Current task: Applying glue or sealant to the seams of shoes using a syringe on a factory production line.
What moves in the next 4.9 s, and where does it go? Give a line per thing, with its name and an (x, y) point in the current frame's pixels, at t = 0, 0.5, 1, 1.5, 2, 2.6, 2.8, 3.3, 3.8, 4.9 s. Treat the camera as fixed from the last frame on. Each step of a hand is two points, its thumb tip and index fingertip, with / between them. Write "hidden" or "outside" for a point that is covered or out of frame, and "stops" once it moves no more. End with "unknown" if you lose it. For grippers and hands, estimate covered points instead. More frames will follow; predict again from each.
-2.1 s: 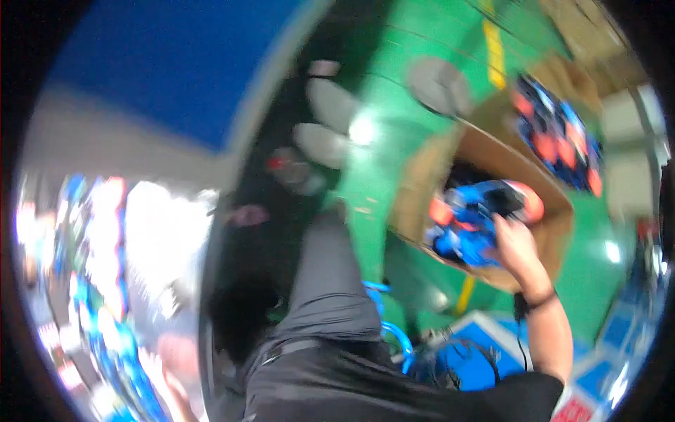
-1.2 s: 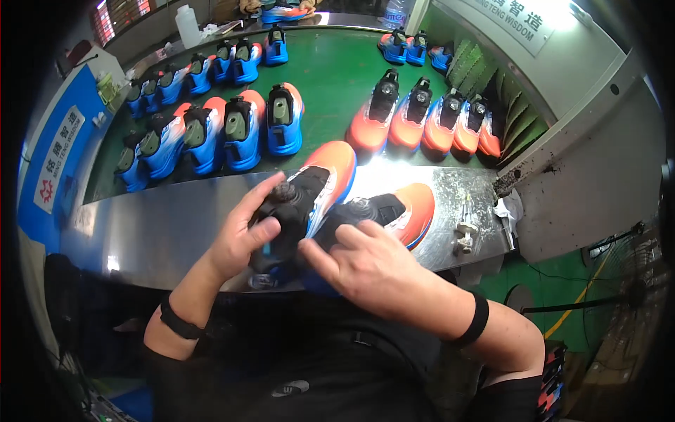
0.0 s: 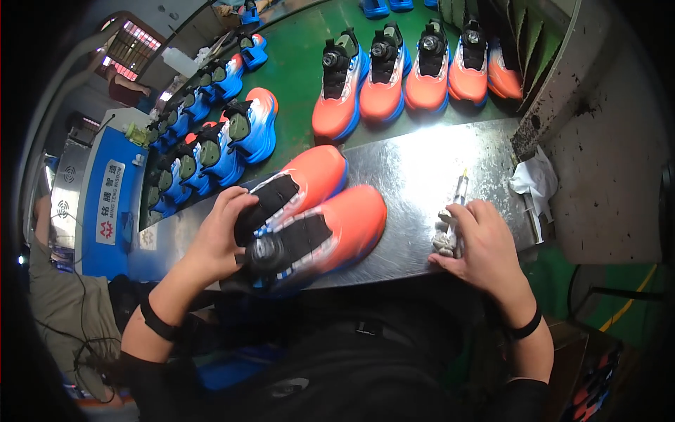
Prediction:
glue syringe: (454, 216) (461, 256) (460, 270) (455, 290) (363, 263) (349, 260) (354, 266) (421, 264) (441, 230) (424, 228)
pair of orange and blue sneakers: (306, 219) (276, 253) (283, 259) (273, 257) (263, 255) (264, 256) (264, 255) (263, 254) (254, 231) (291, 241)
left hand: (260, 249)/(254, 197) (228, 277)/(223, 278) (234, 285)/(221, 280) (229, 288)/(222, 288) (232, 296)/(226, 297) (232, 299)/(226, 301) unknown
right hand: (440, 259)/(453, 208) (443, 307)/(470, 244) (444, 320)/(472, 254) (486, 380)/(470, 278) (486, 340)/(388, 266) (473, 352)/(375, 268) (462, 357)/(387, 271) (519, 364)/(453, 253) (438, 267)/(444, 208) (292, 342)/(287, 302)

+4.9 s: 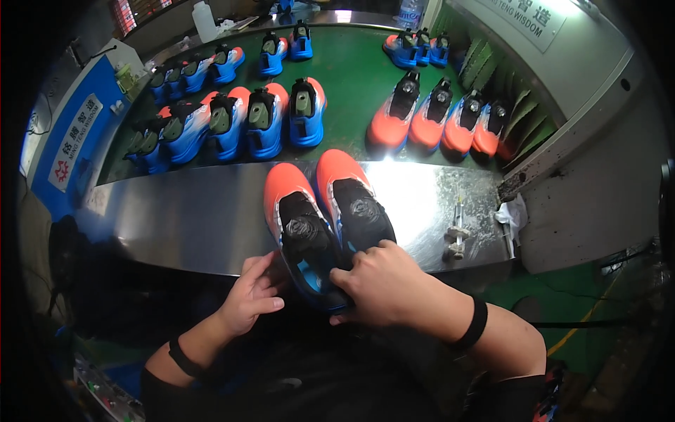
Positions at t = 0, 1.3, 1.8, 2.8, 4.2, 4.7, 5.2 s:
pair of orange and blue sneakers: (327, 227) (443, 69) stops
left hand: (279, 305)/(275, 250) (237, 242)/(230, 196) (259, 235)/(258, 192) (396, 187)/(388, 159) (446, 210)/(437, 189) (444, 201)/(433, 179) (464, 205)/(454, 188)
right hand: (349, 319)/(346, 277) (435, 46)/(441, 45) (533, 248)/(541, 238) (471, 375)/(479, 371) (473, 397)/(479, 397) (489, 409)/(492, 408) (472, 352)/(479, 351)

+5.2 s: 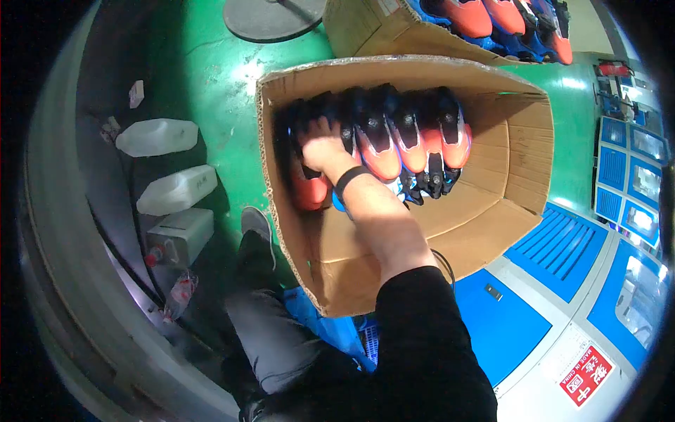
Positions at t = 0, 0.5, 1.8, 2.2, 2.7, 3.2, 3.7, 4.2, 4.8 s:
pair of orange and blue sneakers: (322, 153) (322, 161) outside outside outside outside outside stops
left hand: (137, 393)/(129, 382) (136, 410)/(128, 399) outside outside outside outside outside outside outside
right hand: (305, 157)/(306, 134) (319, 171)/(324, 147) outside outside outside outside outside outside outside

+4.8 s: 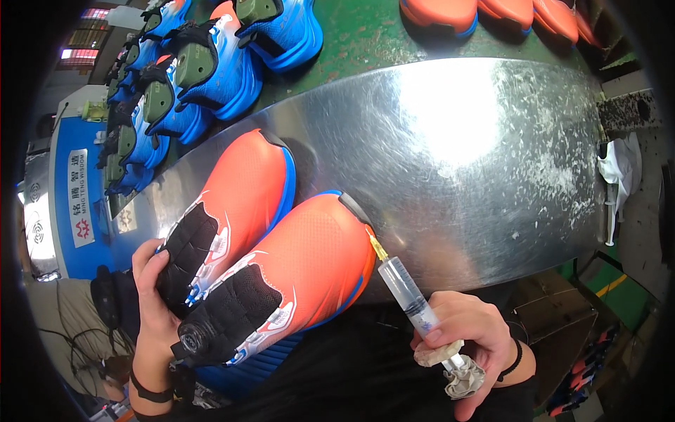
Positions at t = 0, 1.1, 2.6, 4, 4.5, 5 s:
glue syringe: (422, 316) (533, 309) (453, 370) (532, 207) (518, 206) (518, 206)
pair of orange and blue sneakers: (264, 253) (231, 280) (246, 284) (203, 241) (203, 276) (235, 279)
left hand: (215, 297)/(162, 251) (184, 320)/(173, 337) (202, 336)/(191, 354) (174, 274)/(140, 233) (207, 317)/(197, 267) (236, 369)/(217, 303)
right hand: outside/(426, 342) (489, 383)/(532, 280) (573, 421)/(489, 369) (490, 282)/(533, 201) (272, 385)/(231, 360) (307, 373)/(302, 348)

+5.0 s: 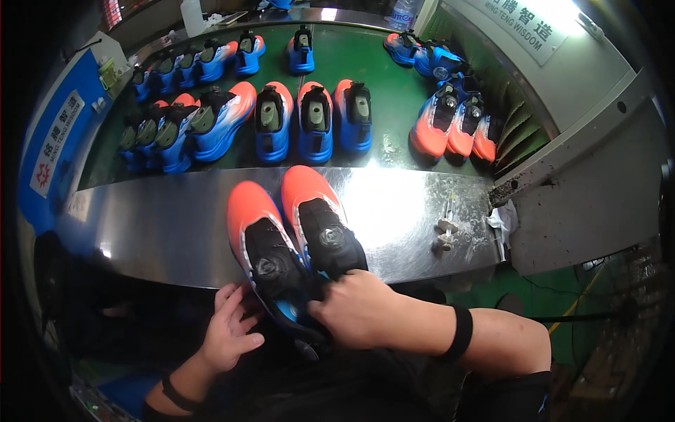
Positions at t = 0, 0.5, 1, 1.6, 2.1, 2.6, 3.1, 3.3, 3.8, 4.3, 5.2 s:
pair of orange and blue sneakers: (295, 253) (419, 107) (393, 72) hidden hidden hidden hidden hidden hidden (416, 87) (416, 87)
pair of orange and blue sneakers: hidden hidden hidden (517, 368) (465, 385) (450, 386) (469, 391) (501, 391) (448, 265) (341, 211) (297, 229)
left hand: (261, 344)/(248, 283) (225, 267)/(205, 216) (239, 265)/(226, 218) (348, 270)/(355, 227) (421, 303)/(429, 273) (450, 304)/(447, 283) (442, 307)/(446, 285) (443, 309)/(457, 292) (453, 268)/(463, 178) (279, 234)/(275, 190) (274, 225)/(284, 169)
right hand: (339, 330)/(334, 311) (437, 182)/(441, 153) (408, 94)/(408, 77) (558, 363)/(559, 362) (473, 389)/(475, 390) (460, 376)/(469, 377) (477, 393)/(482, 397) (501, 399)/(510, 399) (467, 347)/(475, 345) (344, 263)/(329, 254) (432, 249)/(449, 225)

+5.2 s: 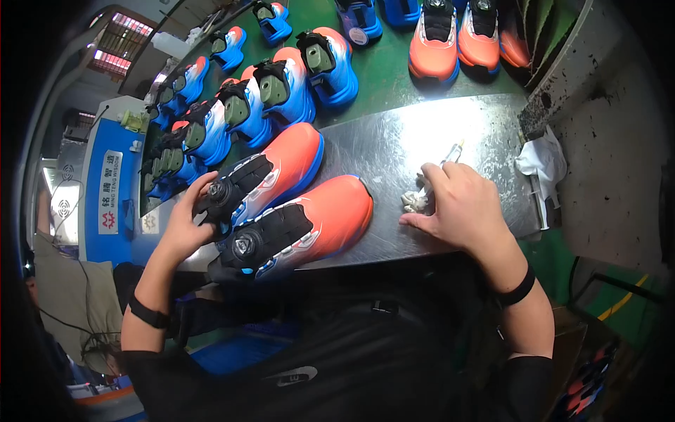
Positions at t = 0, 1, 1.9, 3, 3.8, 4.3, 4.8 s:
glue syringe: (432, 185) (463, 251) (330, 256) (333, 265) (435, 178) (428, 187) (428, 187)
pair of orange and blue sneakers: (287, 209) (268, 213) (279, 242) (275, 245) (243, 208) (249, 228) (250, 247)
left hand: (219, 229)/(218, 176) (209, 248)/(198, 247) (216, 284)/(205, 280) (211, 289)/(201, 281) (200, 243)/(175, 211) (224, 286)/(200, 250) (193, 292)/(166, 256)
right hand: (412, 220)/(435, 182) (429, 297)/(457, 242) (395, 360)/(321, 258) (394, 383)/(325, 272) (414, 244)/(430, 175) (261, 329)/(226, 288) (238, 319)/(242, 293)

